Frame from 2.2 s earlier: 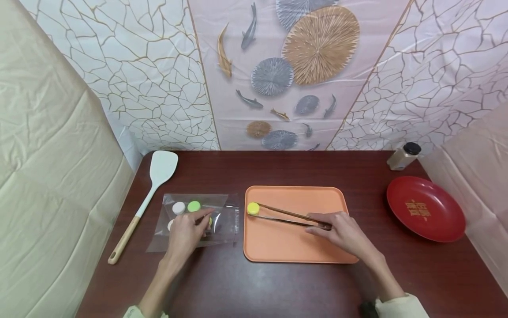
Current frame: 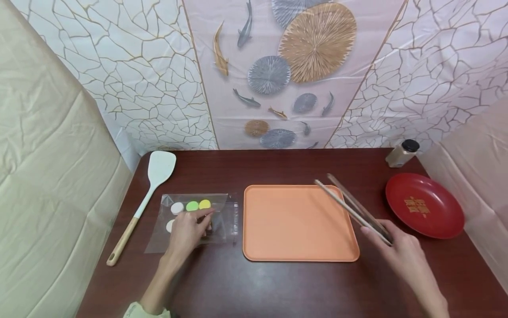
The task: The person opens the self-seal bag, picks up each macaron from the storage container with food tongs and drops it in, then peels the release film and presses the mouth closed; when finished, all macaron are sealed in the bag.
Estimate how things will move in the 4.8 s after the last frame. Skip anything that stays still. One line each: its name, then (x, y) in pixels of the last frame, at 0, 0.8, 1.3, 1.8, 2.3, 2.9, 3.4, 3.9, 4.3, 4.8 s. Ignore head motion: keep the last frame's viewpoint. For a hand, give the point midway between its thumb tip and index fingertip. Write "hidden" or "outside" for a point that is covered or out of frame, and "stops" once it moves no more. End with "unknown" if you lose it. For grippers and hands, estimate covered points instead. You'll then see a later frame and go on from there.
metal food tongs: (355, 209) (372, 221) (369, 226) (376, 236) stops
clear self-seal bag: (197, 220) (196, 220) (195, 222) (196, 223) (197, 223) (197, 224) (203, 237) (232, 265) (240, 266) (224, 243)
yellow macaron: (206, 223) (206, 223) (206, 223) (206, 223) (206, 223) (206, 223) (213, 236) (242, 259) (246, 264) (229, 260)
yellow macaron: (205, 204) (205, 204) hidden hidden hidden hidden (208, 223) (227, 251) (230, 260) (211, 245)
left hand: (219, 211) (223, 214) (228, 204) (227, 191) (235, 196) (231, 197) (227, 201) (232, 219) (228, 225) (200, 216)
right hand: (368, 226) (389, 236) (383, 249) (357, 226) (226, 280) (219, 242) (230, 257) (278, 279) (286, 268) (268, 242)

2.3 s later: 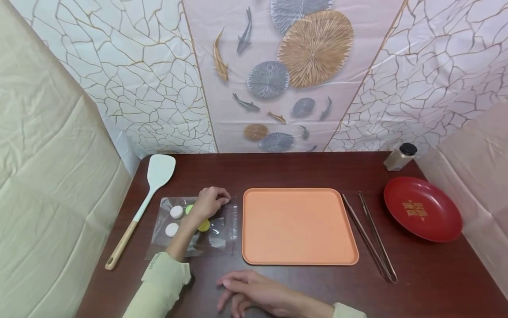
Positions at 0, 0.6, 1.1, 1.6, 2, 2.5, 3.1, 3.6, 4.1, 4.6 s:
clear self-seal bag: (196, 226) (197, 227) (203, 240) (231, 268) (239, 269) (224, 246) (219, 232) (217, 228) (208, 229) (208, 226)
yellow macaron: (204, 226) (204, 226) (212, 238) (241, 262) (246, 266) (229, 261) (229, 244) (228, 245) (221, 244) (220, 248)
yellow macaron: hidden hidden (207, 226) (226, 254) (229, 263) (211, 248) (206, 233) (213, 246) (206, 245) (205, 248)
left hand: (235, 199) (230, 200) (227, 204) (231, 222) (228, 228) (199, 219) (190, 214) (189, 210) (177, 210) (180, 206)
right hand: (225, 283) (218, 245) (229, 260) (277, 282) (286, 271) (268, 245) (262, 228) (262, 224) (252, 224) (248, 196)

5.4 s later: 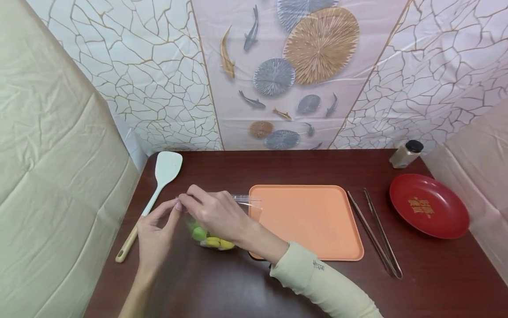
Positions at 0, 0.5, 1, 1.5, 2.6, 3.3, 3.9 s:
thin clear release film strip: hidden hidden hidden hidden (188, 195) (207, 190) (229, 186)
right hand: (189, 201) (190, 202) (192, 196) (188, 197) (193, 191) (220, 182) (248, 178)

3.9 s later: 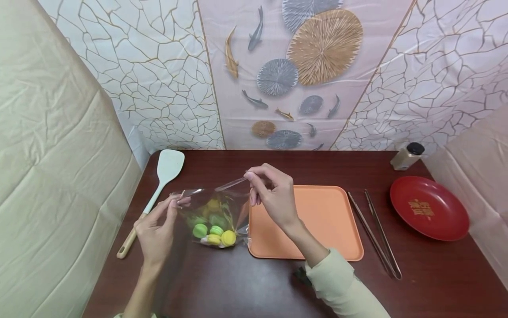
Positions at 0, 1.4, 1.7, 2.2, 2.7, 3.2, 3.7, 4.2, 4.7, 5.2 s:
thin clear release film strip: (232, 184) (289, 174) (295, 177) (373, 221) (372, 219) (362, 208) (370, 207) (369, 207) (378, 226) (378, 226)
right hand: (251, 176) (328, 163) (335, 166) (363, 201) (366, 229) (360, 207) (380, 207) (385, 211) (390, 215) (409, 224)

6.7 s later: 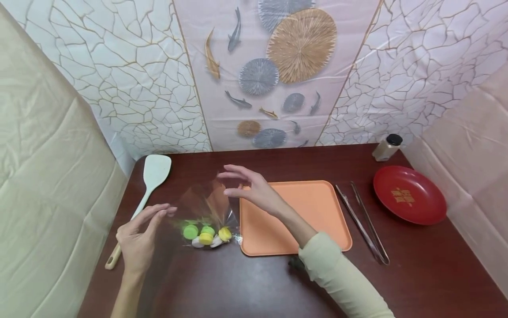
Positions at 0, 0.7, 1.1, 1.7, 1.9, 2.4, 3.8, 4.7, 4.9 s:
clear self-seal bag: (205, 216) (205, 218) (205, 220) (205, 220) (205, 220) (206, 221) (206, 226) (206, 233) (204, 240)
yellow macaron: (225, 234) (224, 233) (225, 232) (224, 232) (224, 232) (223, 233) (225, 233) (225, 237) (223, 248)
yellow macaron: (206, 238) (205, 237) (205, 235) (205, 234) (205, 234) (207, 233) (208, 234) (207, 239) (203, 249)
left hand: (172, 208) (171, 205) (171, 206) (169, 209) (173, 210) (183, 204) (184, 206) (178, 221) (175, 229)
right hand: (230, 179) (230, 193) (232, 192) (239, 197) (241, 199) (246, 201) (220, 210) (235, 218) (234, 229)

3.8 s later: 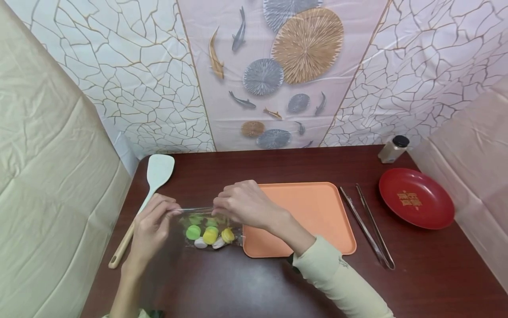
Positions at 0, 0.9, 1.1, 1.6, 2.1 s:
clear self-seal bag: (209, 227) (208, 234) (207, 242) (206, 231) (207, 217)
yellow macaron: (228, 235) (228, 239) (225, 250) (221, 252) (221, 240)
yellow macaron: (210, 236) (209, 241) (205, 251) (201, 251) (204, 234)
left hand: (187, 207) (181, 222) (178, 231) (184, 204) (191, 194)
right hand: (223, 211) (238, 219) (237, 230) (235, 198) (237, 187)

